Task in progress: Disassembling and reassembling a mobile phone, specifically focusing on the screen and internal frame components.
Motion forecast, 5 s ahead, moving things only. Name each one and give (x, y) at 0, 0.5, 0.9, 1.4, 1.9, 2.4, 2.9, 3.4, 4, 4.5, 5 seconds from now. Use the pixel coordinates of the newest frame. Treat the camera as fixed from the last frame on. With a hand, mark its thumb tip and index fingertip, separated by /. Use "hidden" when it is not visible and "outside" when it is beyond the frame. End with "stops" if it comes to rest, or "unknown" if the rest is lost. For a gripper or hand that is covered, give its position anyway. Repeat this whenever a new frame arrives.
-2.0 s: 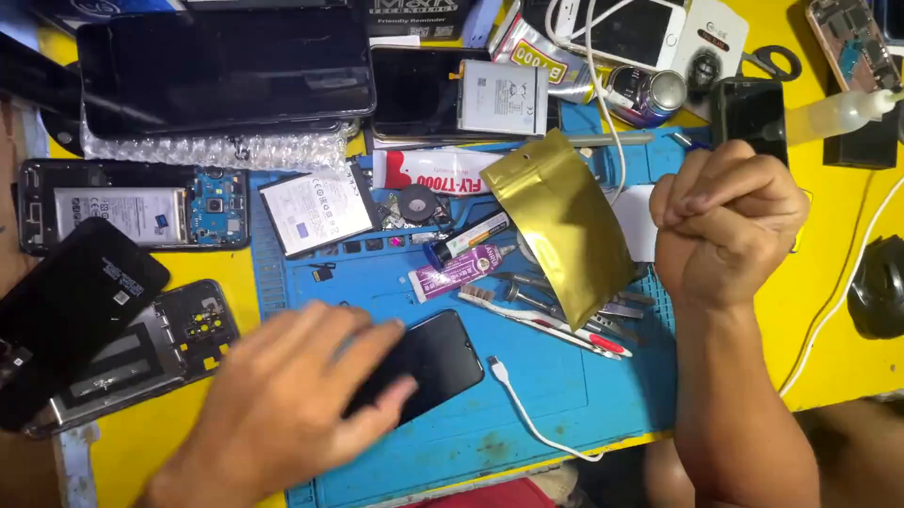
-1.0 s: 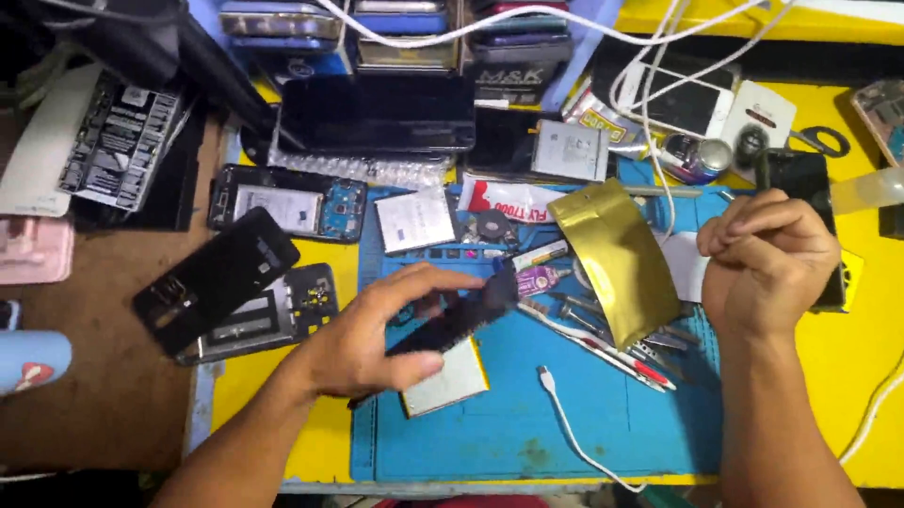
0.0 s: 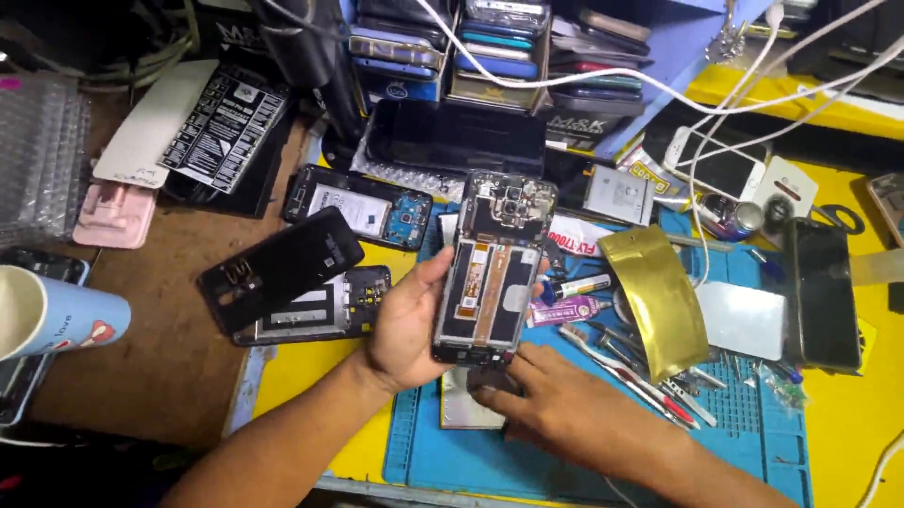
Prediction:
black Oppo phone with open back: (493, 271) (483, 244) (519, 278) (536, 302) (543, 307) (555, 317) (564, 318) (560, 321) (524, 290) (518, 333) (524, 317)
silver Oppo battery with yellow edges: (473, 399) (483, 395) (552, 325) (534, 329) (536, 327) (547, 335) (556, 338) (552, 342) (520, 313) hidden hidden
left hand: (450, 246)/(523, 252) (438, 233)/(495, 224) (482, 264)/(519, 255) (509, 285)/(538, 271) (533, 333)/(554, 293) (540, 345)/(565, 304) (547, 350)/(574, 310) (544, 352)/(566, 315) (472, 261)/(546, 272) (530, 325)/(535, 275) (541, 336)/(526, 273)
right hand: (504, 432)/(475, 392) (514, 426)/(500, 393) (587, 324)/(597, 296) (547, 325)/(560, 289) (551, 330)/(582, 276) (586, 323)/(582, 291) (592, 316)/(582, 303) (587, 316)/(575, 300) (541, 351)/(560, 303) (549, 355)/(541, 338) (556, 348)/(557, 344)

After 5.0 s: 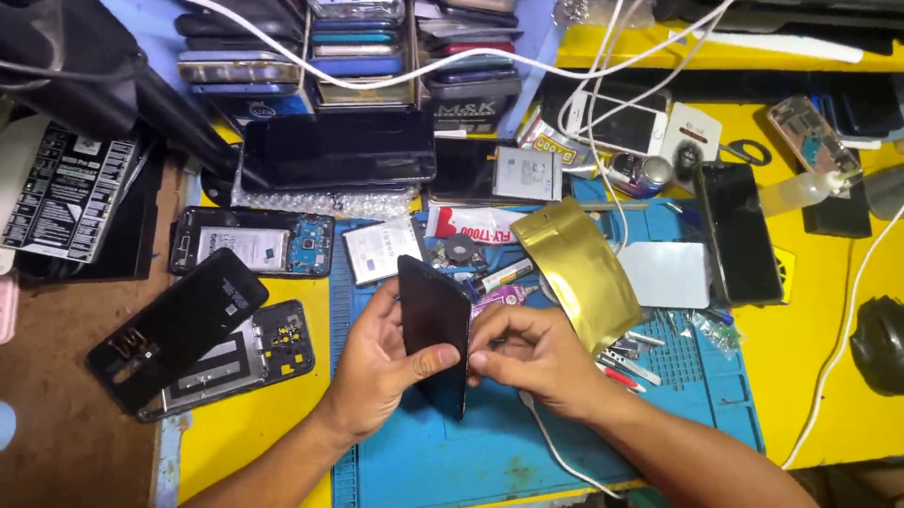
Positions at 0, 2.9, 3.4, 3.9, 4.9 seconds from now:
black Oppo phone with open back: (435, 336) hidden hidden (401, 323) (430, 310)

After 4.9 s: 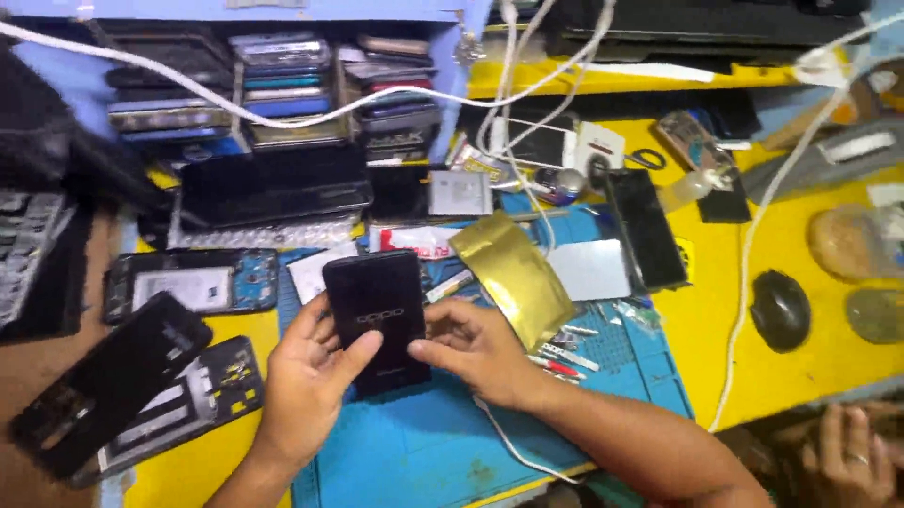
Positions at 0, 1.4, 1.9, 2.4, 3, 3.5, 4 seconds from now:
black Oppo phone with open back: (377, 323) (353, 273) (273, 236) (228, 231) (239, 234) stops
left hand: (374, 340)/(356, 289) (343, 315)/(341, 301) (278, 293)/(277, 283) (249, 286)/(246, 273) stops
right hand: (414, 351)/(412, 326) (443, 302)/(436, 285) (421, 317)/(416, 307) (396, 335)/(390, 327) (380, 337)/(383, 331) (389, 346)/(387, 339) (380, 345)/(371, 330)

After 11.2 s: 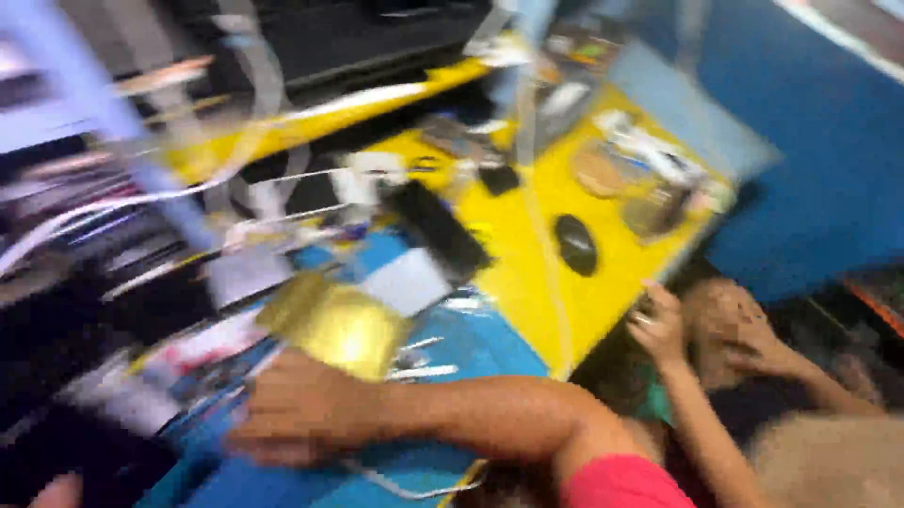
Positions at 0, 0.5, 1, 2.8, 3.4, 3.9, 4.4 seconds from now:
black Oppo phone with open back: hidden (27, 442) (48, 445) (72, 446) (168, 433) (180, 436) (178, 453)
right hand: (248, 451)/(229, 438) (206, 465)/(205, 453) (203, 439)/(202, 432) (233, 434)/(223, 420) (218, 458)/(204, 428) (217, 458)/(205, 440) (213, 476)/(210, 456)

